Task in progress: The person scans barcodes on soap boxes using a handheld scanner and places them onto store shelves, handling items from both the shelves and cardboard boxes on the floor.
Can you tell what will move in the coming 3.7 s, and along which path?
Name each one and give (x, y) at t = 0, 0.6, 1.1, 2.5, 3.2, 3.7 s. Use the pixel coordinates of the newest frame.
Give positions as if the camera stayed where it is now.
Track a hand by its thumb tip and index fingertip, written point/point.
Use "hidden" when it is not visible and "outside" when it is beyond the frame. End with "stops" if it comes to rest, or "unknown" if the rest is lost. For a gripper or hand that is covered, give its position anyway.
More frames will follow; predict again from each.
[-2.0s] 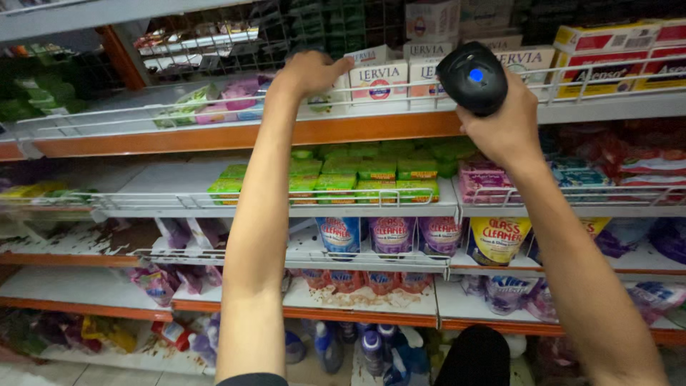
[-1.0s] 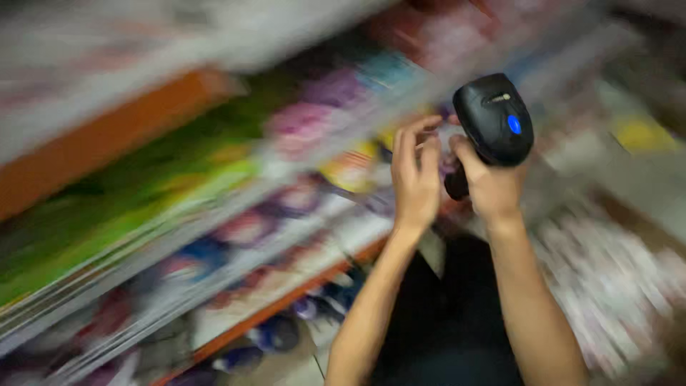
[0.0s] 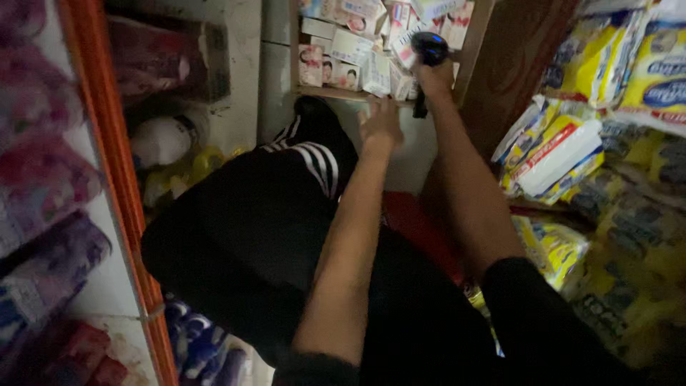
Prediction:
black handheld barcode scanner: (429, 49) (432, 78) (422, 95) (395, 101) (454, 194) (323, 361)
white and pink Lervia soap box: (405, 46) (405, 46) (405, 46) (380, 113) (386, 137) (182, 358)
open cardboard box of soaps: (386, 32) (393, 34) (392, 41) (401, 80) stops
left hand: (396, 132)/(392, 96) (392, 119)/(390, 106) (393, 118)/(395, 119) (299, 107)/(334, 98) (386, 116)/(395, 95) outside/(140, 348)
right hand: (416, 64)/(418, 65) (421, 89)/(423, 90) (417, 107)/(429, 95) (383, 116)/(384, 115) (434, 205)/(474, 162) (350, 377)/(302, 329)

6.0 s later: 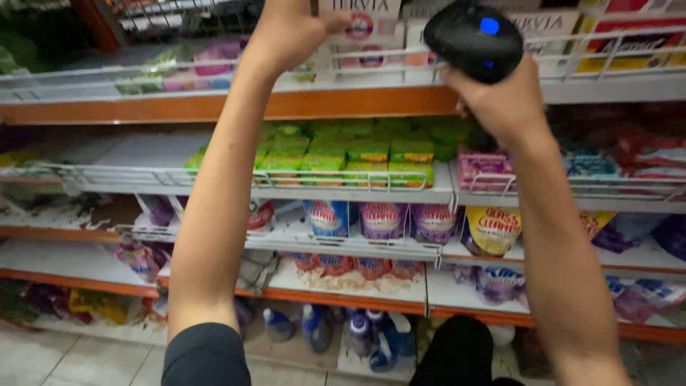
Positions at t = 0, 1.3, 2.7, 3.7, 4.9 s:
black handheld barcode scanner: (474, 41) (464, 51) (459, 60) outside outside
left hand: (347, 17)/outside (413, 12)/(402, 27) (340, 13)/(334, 20) outside outside
right hand: (446, 71)/(453, 63) (440, 86)/(450, 69) (436, 87)/(469, 50) outside outside

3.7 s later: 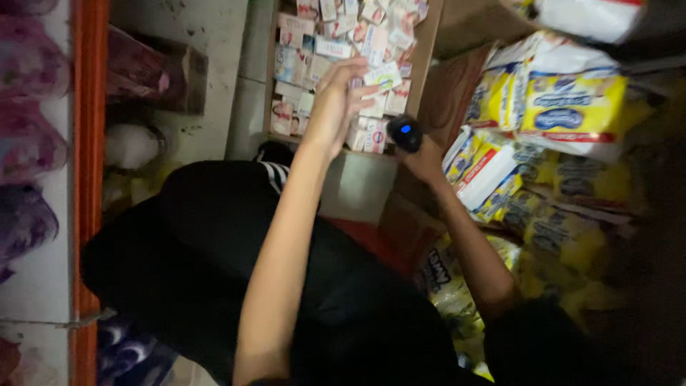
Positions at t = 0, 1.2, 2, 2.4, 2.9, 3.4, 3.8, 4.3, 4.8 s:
black handheld barcode scanner: (404, 134) (425, 80) (220, 338) (252, 382) (193, 339) (247, 355) (110, 349) outside outside
white and green Lervia soap box: (383, 77) (395, 97) outside outside outside outside outside outside outside
left hand: (347, 72)/(361, 65) (397, 114)/(360, 63) (158, 383)/(132, 365) outside outside outside outside outside outside
right hand: (397, 146)/(404, 135) (421, 99)/(405, 96) (244, 344)/(202, 331) (275, 376)/(228, 376) (204, 368)/(194, 354) (197, 341)/(199, 359) outside/(104, 368) outside outside

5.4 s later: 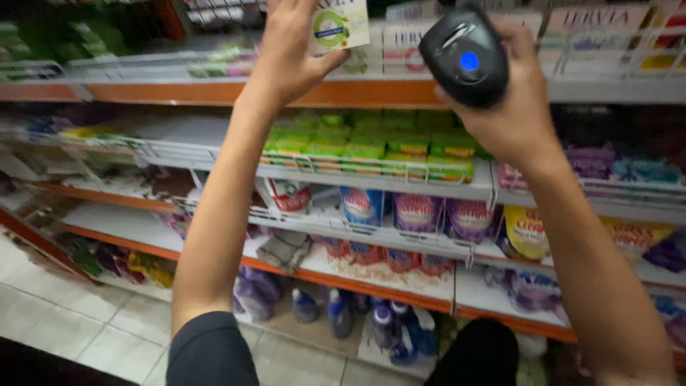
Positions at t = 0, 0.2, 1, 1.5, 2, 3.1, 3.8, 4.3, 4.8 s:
black handheld barcode scanner: (464, 59) (421, 67) (395, 89) (398, 98) (399, 104) (473, 145) outside outside outside
white and green Lervia soap box: (338, 24) outside outside (342, 3) outside stops
left hand: (340, 56)/(329, 2) (347, 37)/outside (356, 35)/outside (346, 37)/outside (340, 40)/(340, 20) (390, 110)/(397, 95) outside outside outside
right hand: (443, 94)/(466, 51) (421, 108)/(425, 57) (413, 126)/(403, 89) (400, 130)/(397, 96) (399, 139)/(389, 98) (464, 177)/(478, 139) outside outside outside

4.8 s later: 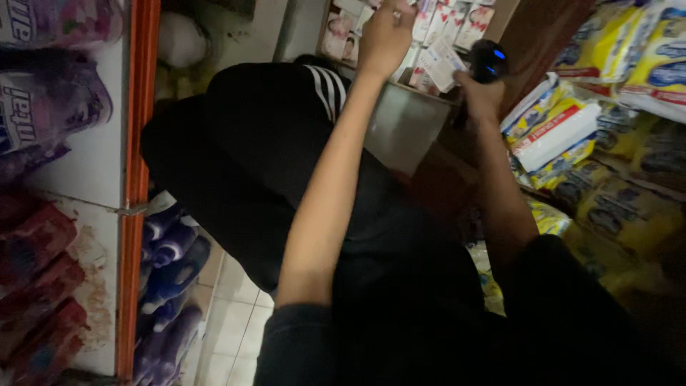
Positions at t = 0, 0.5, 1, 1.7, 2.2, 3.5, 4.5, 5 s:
black handheld barcode scanner: (487, 62) (419, 128) (242, 343) (167, 241) (69, 244) hidden hidden hidden
peach Lervia soap box: (441, 64) (334, 137) (85, 346) outside (102, 326) hidden hidden hidden
left hand: (409, 7)/(404, 5) (322, 137)/(302, 91) (51, 341)/(32, 314) outside (94, 369)/(30, 359) unknown
right hand: (456, 72)/(469, 72) (377, 161)/(392, 139) (260, 342)/(215, 323) (166, 249)/(169, 253) (116, 296)/(72, 263) unknown

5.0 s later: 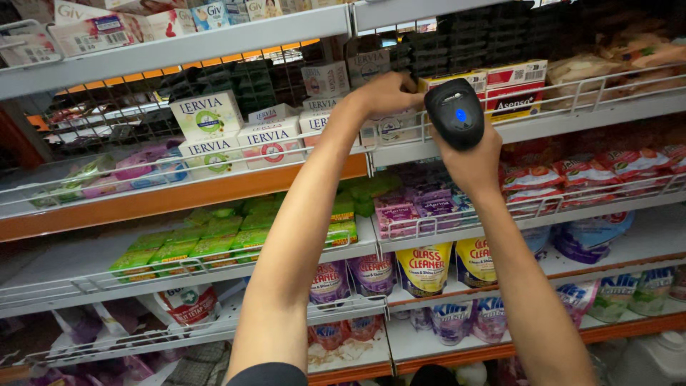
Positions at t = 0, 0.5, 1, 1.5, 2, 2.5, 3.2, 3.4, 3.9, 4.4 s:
black handheld barcode scanner: (454, 114) (455, 118) (452, 119) (452, 116) (454, 117) (453, 116) (456, 114) (456, 116) (525, 204) outside
left hand: (427, 102)/(414, 99) (384, 83)/(355, 98) (360, 114)/(333, 106) (339, 127)/(333, 105) (340, 129)/(339, 101) (340, 131)/(342, 108) (425, 102)/(396, 91) (426, 101)/(396, 89) (441, 167)/(436, 154) outside
right hand: (433, 129)/(448, 114) (434, 131)/(446, 120) (432, 135)/(443, 123) (433, 134)/(446, 123) (435, 134)/(447, 123) (437, 131)/(451, 120) (442, 128)/(458, 98) (442, 127)/(459, 96) (491, 215)/(499, 208) outside

